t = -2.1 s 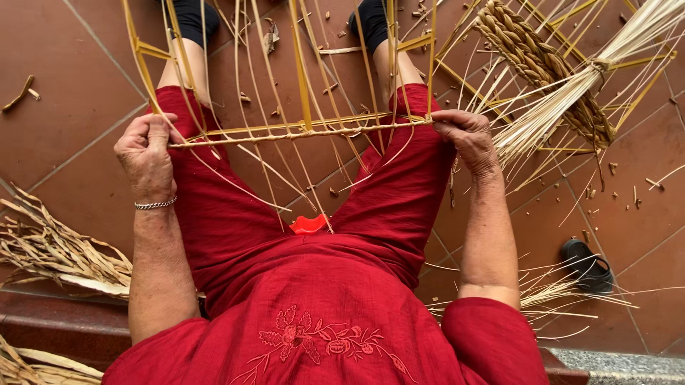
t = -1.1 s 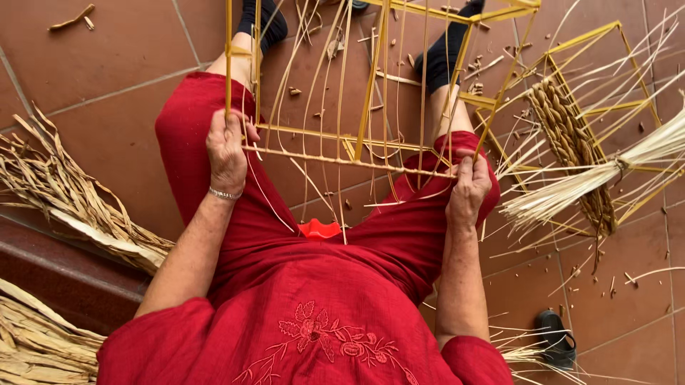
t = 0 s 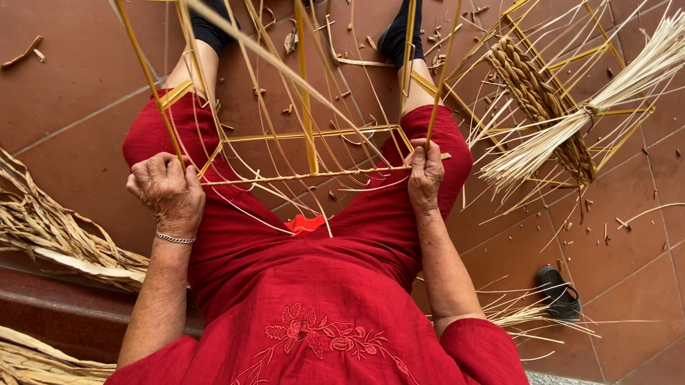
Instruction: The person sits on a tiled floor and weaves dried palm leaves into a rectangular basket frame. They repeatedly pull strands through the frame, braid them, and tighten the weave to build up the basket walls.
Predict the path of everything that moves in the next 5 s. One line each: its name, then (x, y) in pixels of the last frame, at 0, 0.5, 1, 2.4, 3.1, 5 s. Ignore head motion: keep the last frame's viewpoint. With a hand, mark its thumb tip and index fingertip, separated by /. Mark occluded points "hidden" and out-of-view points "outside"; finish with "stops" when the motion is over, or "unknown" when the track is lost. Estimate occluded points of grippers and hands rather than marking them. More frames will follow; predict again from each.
yellow wire basket frame with upright reeds: (305, 86) (311, 85) (306, 69) (308, 51) (305, 52) outside
left hand: (192, 164)/(187, 161) (201, 159)/(195, 159) (262, 159)/(264, 146) (326, 63)/(322, 59) outside outside
right hand: (417, 138)/(412, 133) (427, 134)/(420, 128) (392, 134)/(393, 125) (309, 111)/(310, 108) (313, 118)/(310, 116) (317, 65)/(319, 52)

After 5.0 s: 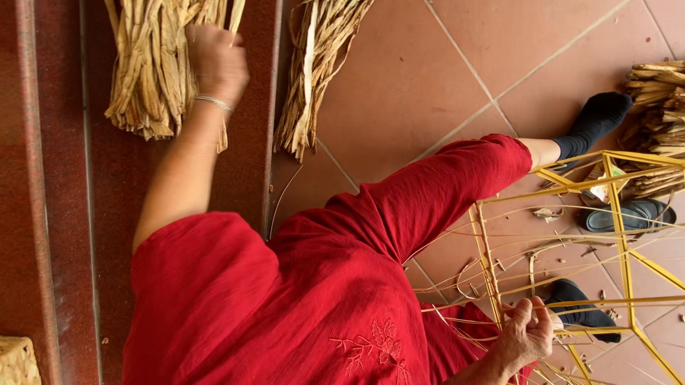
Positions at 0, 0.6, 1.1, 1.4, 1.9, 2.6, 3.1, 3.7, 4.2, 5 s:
yellow wire basket frame with upright reeds: (583, 273) (584, 284) (587, 307) (587, 307) (590, 310) (587, 313) (587, 313) (587, 313) (588, 326) (589, 321)
wide pale dried leaf strand: hidden (219, 79) (371, 156) (417, 233) (399, 252) (473, 252) (466, 217) (453, 217) (461, 233) (467, 258)
left hand: (234, 29)/(230, 37) (224, 91)/(224, 94) (380, 185)/(388, 176) (424, 276)/(424, 283) (470, 202)/(480, 200) (473, 131)/(477, 129) (423, 88)/(431, 101) (453, 203)/(451, 200) (463, 232)/(469, 225) (472, 233)/(475, 230)
right hand: (525, 300)/(535, 297) (524, 301)/(535, 298) (445, 285)/(470, 271) (480, 313)/(478, 295) (479, 249)/(479, 244) (478, 277)/(474, 268) (473, 279)/(472, 280) (449, 306)/(453, 306) (481, 248)/(503, 232) (474, 259)/(479, 268)

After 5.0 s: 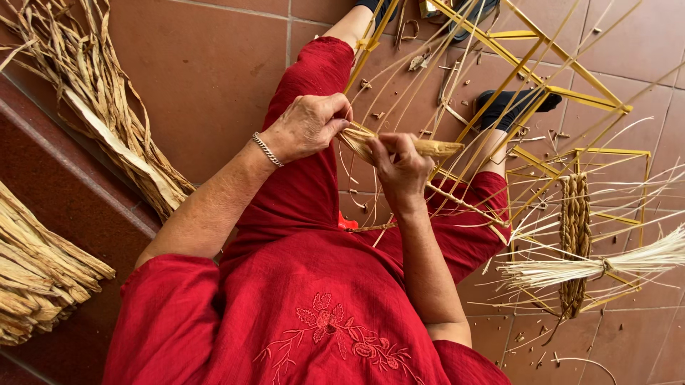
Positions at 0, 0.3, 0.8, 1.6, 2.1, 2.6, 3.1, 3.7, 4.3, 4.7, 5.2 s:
yellow wire basket frame with upright reeds: (482, 96) (482, 106) (477, 112) (480, 108) (477, 107) (480, 114) (479, 111) (471, 115) (475, 113) (471, 115) (477, 110)
wide pale dried leaf strand: (364, 142) (356, 157) (372, 164) (398, 146) (379, 152) (370, 156) (365, 160) (376, 170) (367, 156) stops
left hand: (348, 121)/(346, 115) (350, 118)/(350, 105) (352, 131)/(358, 124) (354, 132)/(360, 121) (355, 146)/(365, 136) (358, 141)/(356, 133) (365, 137)/(361, 134) (328, 126)/(330, 123) (338, 146)/(353, 136) (359, 143)/(360, 136) (367, 125)/(365, 114)
right hand: (370, 138)/(379, 140) (366, 162)/(371, 165) (379, 203)/(390, 188) (379, 145)/(384, 121) (408, 152)/(420, 129) (379, 147)/(392, 140) (367, 163)/(385, 179) (421, 197)/(422, 187) (372, 160)/(381, 162) (379, 150)/(387, 145) (375, 159)/(387, 164)

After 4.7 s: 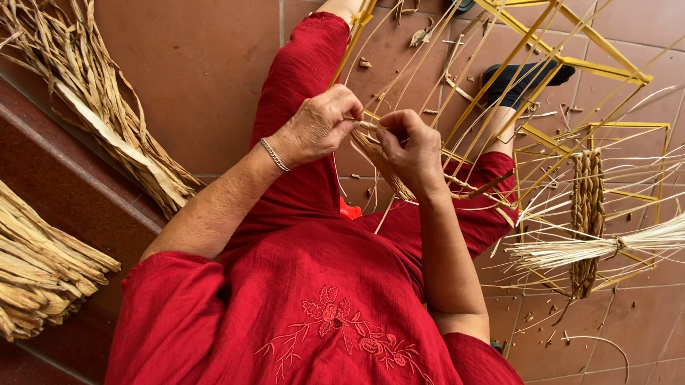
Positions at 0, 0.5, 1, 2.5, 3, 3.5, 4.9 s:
yellow wire basket frame with upright reeds: (476, 86) (483, 81) (452, 53) (445, 49) (458, 70) (458, 70) (466, 97)
wide pale dried leaf strand: (369, 139) (365, 139) (385, 118) (372, 121) (372, 121) (372, 121) (429, 174)
thin brownish dried leaf strand: hidden hidden hidden (180, 142) (187, 147) (304, 180) (325, 196)
left hand: (357, 121)/(357, 114) (366, 103)/(363, 91) (184, 107)/(181, 106) (167, 156)/(151, 147) (207, 159)/(208, 150) (306, 169)/(317, 175) (348, 129)/(345, 125)
right hand: (379, 128)/(387, 123) (375, 138)/(387, 143) (445, 154)/(455, 158) (407, 159)/(413, 158) (344, 183)/(346, 175) (348, 162)/(338, 148) (356, 132)/(368, 137)

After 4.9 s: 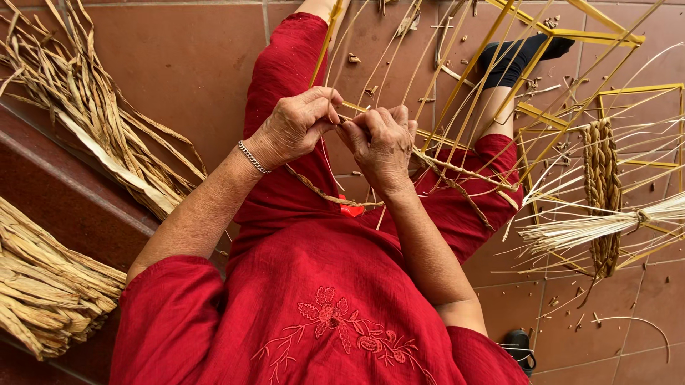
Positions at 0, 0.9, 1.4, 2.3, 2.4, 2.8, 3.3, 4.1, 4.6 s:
wide pale dried leaf strand: (423, 158) (366, 145) (359, 83) (369, 142) (366, 146) (386, 151) (394, 141) (398, 146) (411, 151)
thin brownish dried leaf strand: (321, 192) (322, 196) (321, 196) (321, 197) (322, 199) (327, 207) (359, 187) (375, 187) (428, 166)
left hand: (336, 122)/(332, 118) (344, 127)/(353, 120) (342, 109)/(339, 88) (356, 113)/(353, 101) (357, 111)/(356, 94) (358, 117)/(368, 111) (354, 129)/(378, 114) (370, 146)/(380, 120) (376, 132)/(386, 123)
right hand: (345, 124)/(358, 128) (365, 163)/(381, 157) (365, 124)/(377, 89) (380, 138)/(388, 149) (379, 147)/(388, 152) (379, 182)/(418, 151) (417, 148)/(421, 141) (417, 145)/(443, 156) (479, 165)/(486, 162)

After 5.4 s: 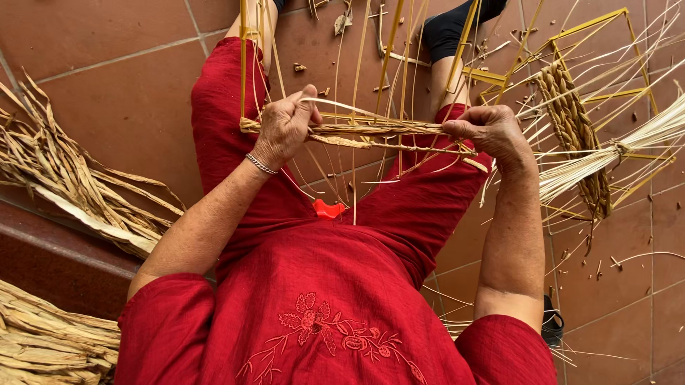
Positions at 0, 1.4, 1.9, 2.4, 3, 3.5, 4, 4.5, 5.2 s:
wide pale dried leaf strand: (359, 130) (352, 136) (330, 136) (329, 137) (329, 144) (338, 144) (334, 128) (322, 111) (348, 140)
thin brownish dried leaf strand: (391, 144) (394, 140) (424, 151) (422, 146) (421, 156) (425, 160) (425, 159) (421, 158) (432, 162)
left hand: (312, 91)/(313, 123) (305, 124)/(310, 113) (319, 114)/(319, 117) (318, 123)/(312, 124) (322, 126)/(315, 120) (325, 125)/(330, 119) (325, 129)/(325, 123) (317, 118)/(307, 105) (340, 137)/(338, 128)
right hand: (447, 125)/(451, 125) (433, 151)/(446, 136) (336, 141)/(354, 136) (336, 130)/(350, 125) (334, 143)/(352, 146) (345, 160)/(354, 151) (343, 143)/(349, 104) (337, 132)/(339, 102) (352, 128)/(360, 124)

